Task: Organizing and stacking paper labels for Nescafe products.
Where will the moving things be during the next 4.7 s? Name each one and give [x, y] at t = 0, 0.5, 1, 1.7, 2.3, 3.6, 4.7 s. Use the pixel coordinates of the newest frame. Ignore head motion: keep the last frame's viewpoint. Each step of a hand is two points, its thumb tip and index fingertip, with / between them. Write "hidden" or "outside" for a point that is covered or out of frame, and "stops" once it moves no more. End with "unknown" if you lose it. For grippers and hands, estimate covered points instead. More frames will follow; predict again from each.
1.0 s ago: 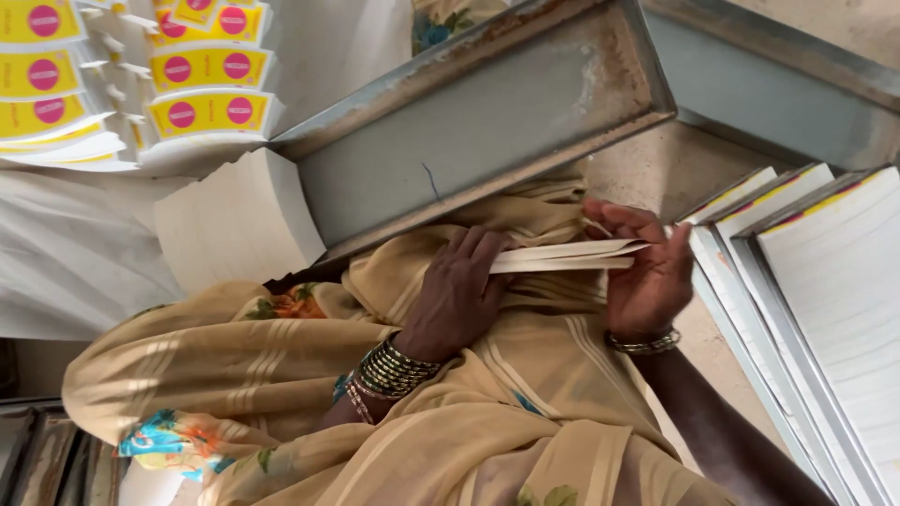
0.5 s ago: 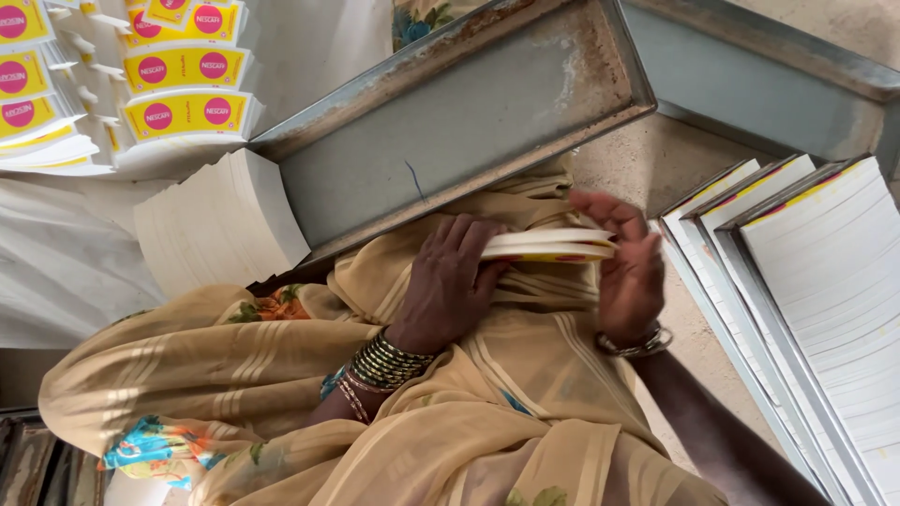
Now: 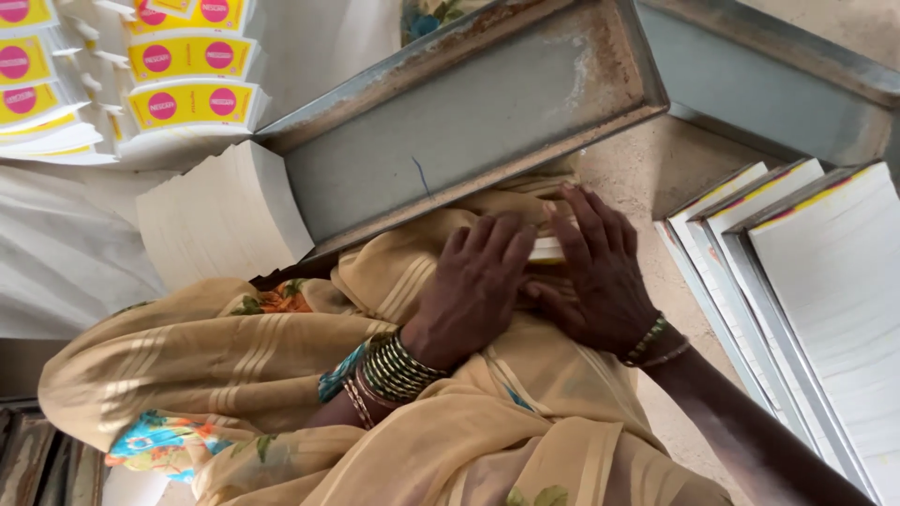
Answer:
stack of yellow Nescafe labels: [546, 249] [539, 245] [555, 253] [560, 252] [556, 247] [356, 206] hidden
left hand: [522, 270]/[531, 227] [514, 265]/[505, 236] [515, 269]/[521, 240] [509, 264]/[506, 233] [502, 259]/[512, 233] [243, 226]/[149, 147] outside
right hand: [534, 285]/[554, 204] [568, 265]/[593, 203] [581, 265]/[626, 197] [577, 265]/[601, 220] [572, 264]/[576, 220] [378, 226]/[396, 205] [226, 188]/[278, 160]

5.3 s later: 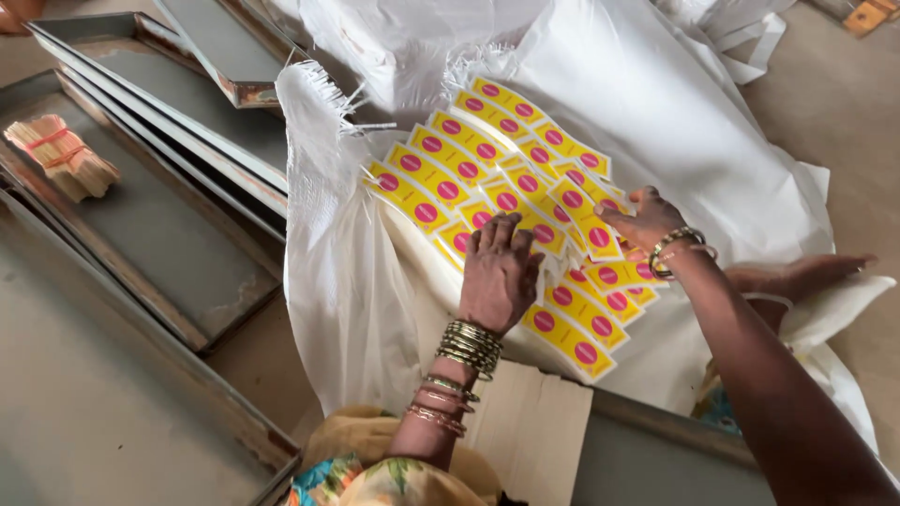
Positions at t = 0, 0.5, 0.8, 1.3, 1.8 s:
stack of yellow Nescafe labels: [508, 100] [507, 94] [508, 72] [510, 81] [525, 107]
left hand: [538, 256]/[531, 231] [570, 245]/[558, 209] [562, 237]/[555, 204] [600, 211]/[586, 183] [610, 209]/[591, 174]
right hand: [595, 214]/[636, 196] [498, 78]/[527, 90] [484, 48]/[500, 66] [486, 96]/[503, 70] [539, 92]/[514, 82]

